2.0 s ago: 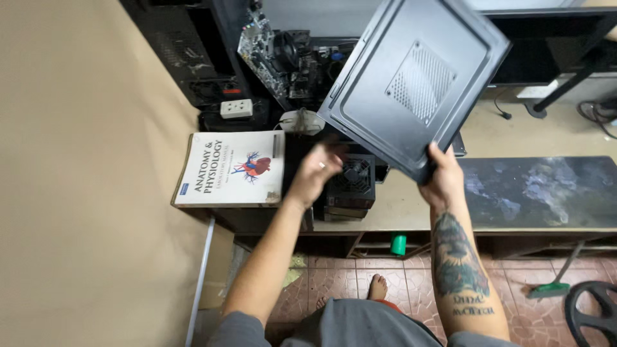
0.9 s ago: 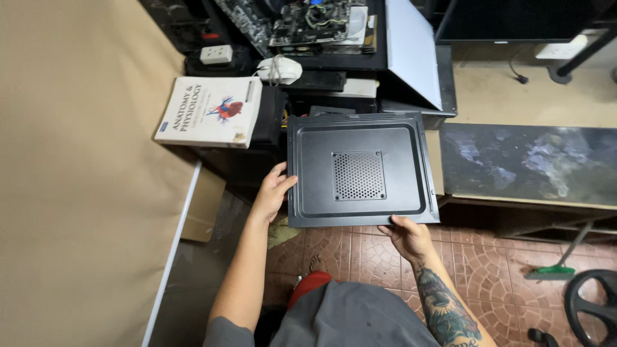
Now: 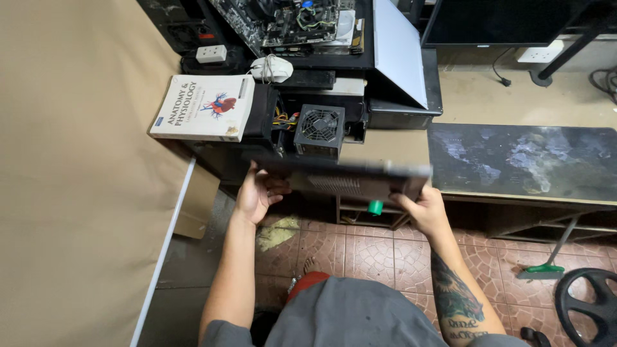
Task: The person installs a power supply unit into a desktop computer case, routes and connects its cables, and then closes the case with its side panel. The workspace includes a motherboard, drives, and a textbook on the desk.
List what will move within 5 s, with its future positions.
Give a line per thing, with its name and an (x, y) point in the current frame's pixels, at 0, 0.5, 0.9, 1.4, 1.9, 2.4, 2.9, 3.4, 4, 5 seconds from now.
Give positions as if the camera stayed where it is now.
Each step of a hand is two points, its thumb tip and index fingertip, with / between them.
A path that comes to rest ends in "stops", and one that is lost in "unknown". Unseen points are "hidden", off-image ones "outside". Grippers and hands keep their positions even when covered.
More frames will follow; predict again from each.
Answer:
black vented case side panel: (337, 179) (349, 181) (368, 185) (333, 170) (335, 176) (280, 155) (258, 132) (253, 141) (249, 151) (226, 141)
white anatomy textbook: (203, 107) (203, 107) (203, 107) (202, 98) (202, 99) (193, 92) (183, 92) (197, 99) (202, 101) (184, 96)
left hand: (256, 164)/(280, 170) (296, 173)/(296, 160) (315, 166)/(325, 149) (248, 134)/(242, 111) (245, 125)/(245, 115) (226, 95)/(228, 91) (231, 112)/(224, 79) (215, 134)/(217, 101) (208, 114)/(188, 91) (239, 165)/(228, 143)
right hand: (394, 196)/(395, 191) (410, 180)/(399, 179) (415, 208)/(401, 207) (392, 165)/(382, 162) (392, 174)/(382, 172) (335, 141)/(328, 140) (291, 111)/(289, 115) (286, 111)/(282, 114) (280, 109)/(290, 109) (271, 165)/(271, 167)

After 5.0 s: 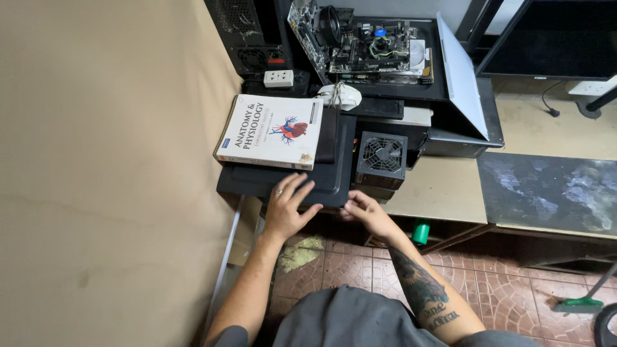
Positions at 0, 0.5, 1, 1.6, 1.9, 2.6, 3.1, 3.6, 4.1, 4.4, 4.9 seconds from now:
black vented case side panel: (304, 176) (308, 175) (318, 174) (410, 210) (470, 181) outside outside outside outside outside outside
white anatomy textbook: (271, 131) (271, 128) (270, 126) (272, 131) (256, 131) stops
left hand: (320, 204)/(311, 181) (287, 153)/(304, 131) (283, 151)/(298, 124) (296, 177)/(304, 135) (342, 175)/(343, 127) (410, 49)/(396, 17) outside outside outside outside outside
right hand: (347, 203)/(345, 205) (342, 180)/(338, 170) (359, 193)/(352, 177) (486, 225)/(471, 202) (546, 224)/(527, 197) (527, 44)/(534, 32) outside outside outside outside outside

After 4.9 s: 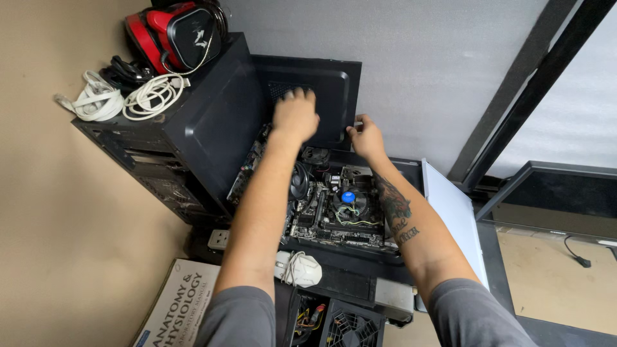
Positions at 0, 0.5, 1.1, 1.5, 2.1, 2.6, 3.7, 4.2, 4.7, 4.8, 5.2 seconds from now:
black vented case side panel: (308, 96) (332, 105) (310, 111) (304, 112) (307, 114) (312, 137) hidden hidden hidden hidden hidden
world map desk mat: (574, 336) (574, 336) (574, 336) (574, 336) (574, 336) (574, 336) (574, 336) outside outside outside outside
left hand: (316, 120)/(307, 99) (320, 164)/(321, 163) (322, 164)/(324, 160) (325, 140)/(326, 130) (352, 147)/(350, 101) (441, 191)/(460, 148) outside outside outside outside outside
right hand: (350, 128)/(355, 121) (387, 125)/(388, 127) (365, 129)/(368, 129) (354, 149)/(354, 134) (378, 153)/(389, 121) (481, 221)/(498, 192) outside outside outside outside outside

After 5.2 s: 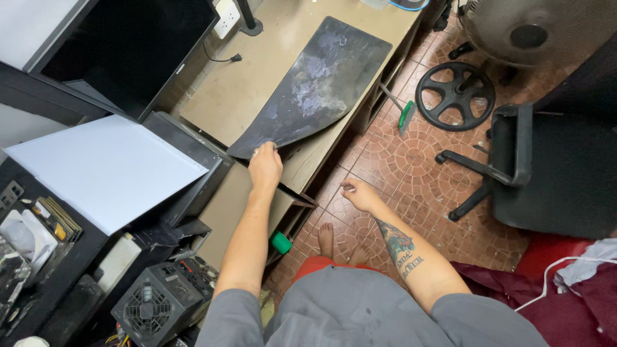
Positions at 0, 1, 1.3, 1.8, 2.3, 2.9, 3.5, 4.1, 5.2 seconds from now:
world map desk mat: (313, 87) (303, 103) stops
black monitor: (125, 50) (125, 50) (125, 50) (125, 50) (125, 50) (125, 50) (125, 50) (125, 50) (135, 23)
left hand: (276, 150)/(274, 148) (341, 210)/(337, 201) (345, 199)/(343, 196) (345, 136)/(343, 141) outside outside outside outside (106, 27)/(64, 68)
right hand: (343, 193)/(342, 184) (371, 201)/(370, 192) (372, 192)/(372, 183) (379, 139)/(380, 143) (355, 0)/outside outside outside outside outside

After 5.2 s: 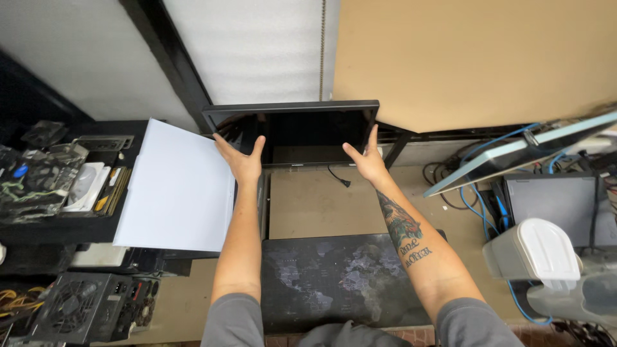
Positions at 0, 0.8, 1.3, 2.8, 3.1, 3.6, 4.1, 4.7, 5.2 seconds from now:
world map desk mat: (333, 280) (333, 280) (333, 280) (333, 280) (333, 280) (333, 280) (333, 280) (369, 282) (364, 276)
plastic pitcher with white lid: (535, 251) (535, 251) (535, 251) (450, 236) (409, 218) (333, 200) (323, 203) (319, 203) (327, 200)
clear lidless plastic pitcher: (586, 294) (586, 294) (586, 294) (525, 272) (486, 239) (386, 206) (362, 206) (357, 204) (365, 201)
left hand: (263, 138)/(212, 134) (431, 229)/(431, 197) (532, 307)/(524, 292) (461, 278)/(461, 270) (415, 264)/(415, 256) (343, 237)/(341, 230) (335, 235)/(333, 229) (358, 263)/(333, 252) (329, 223)/(334, 224)
right hand: (345, 145)/(378, 124) (449, 230)/(469, 223) (599, 337)/outside (539, 313)/(549, 303) (498, 284)/(507, 273) (390, 241)/(394, 233) (353, 241)/(364, 232) (404, 271)/(430, 256) (367, 229)/(362, 231)

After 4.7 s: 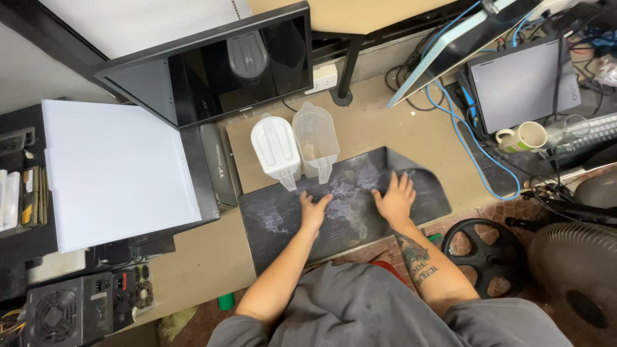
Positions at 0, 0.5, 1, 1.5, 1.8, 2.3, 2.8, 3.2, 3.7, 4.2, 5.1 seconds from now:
plastic pitcher with white lid: (276, 147) (283, 142) (340, 138) (356, 137) (342, 137) stops
clear lidless plastic pitcher: (315, 138) (323, 132) (383, 128) (397, 128) (381, 124) stops
green and cream mug: (523, 138) (523, 138) (523, 138) (523, 138) (523, 138) (523, 138) (525, 147) (519, 136) (452, 167) (337, 200) (269, 153)
clear glass mug: (566, 132) (566, 132) (566, 132) (566, 132) (566, 132) (566, 132) (568, 142) (568, 143) (496, 173) (379, 205) (294, 143)
left hand: (328, 196)/(304, 192) (288, 165)/(296, 165) (345, 162)/(350, 157) (369, 172)/(360, 170) (404, 196)/(384, 188) (497, 170)/(488, 162) (509, 152)/(506, 137) (512, 145)/(503, 153) (444, 181)/(444, 189) (335, 216)/(337, 221) (277, 166)/(282, 169)
right hand: (373, 191)/(396, 171) (329, 162)/(325, 164) (389, 154)/(385, 153) (409, 160)/(406, 160) (444, 176)/(441, 175) (521, 171)/(527, 170) (560, 155)/(558, 158) (556, 155)/(541, 157) (489, 186)/(476, 187) (381, 219)/(372, 222) (297, 157)/(296, 162)

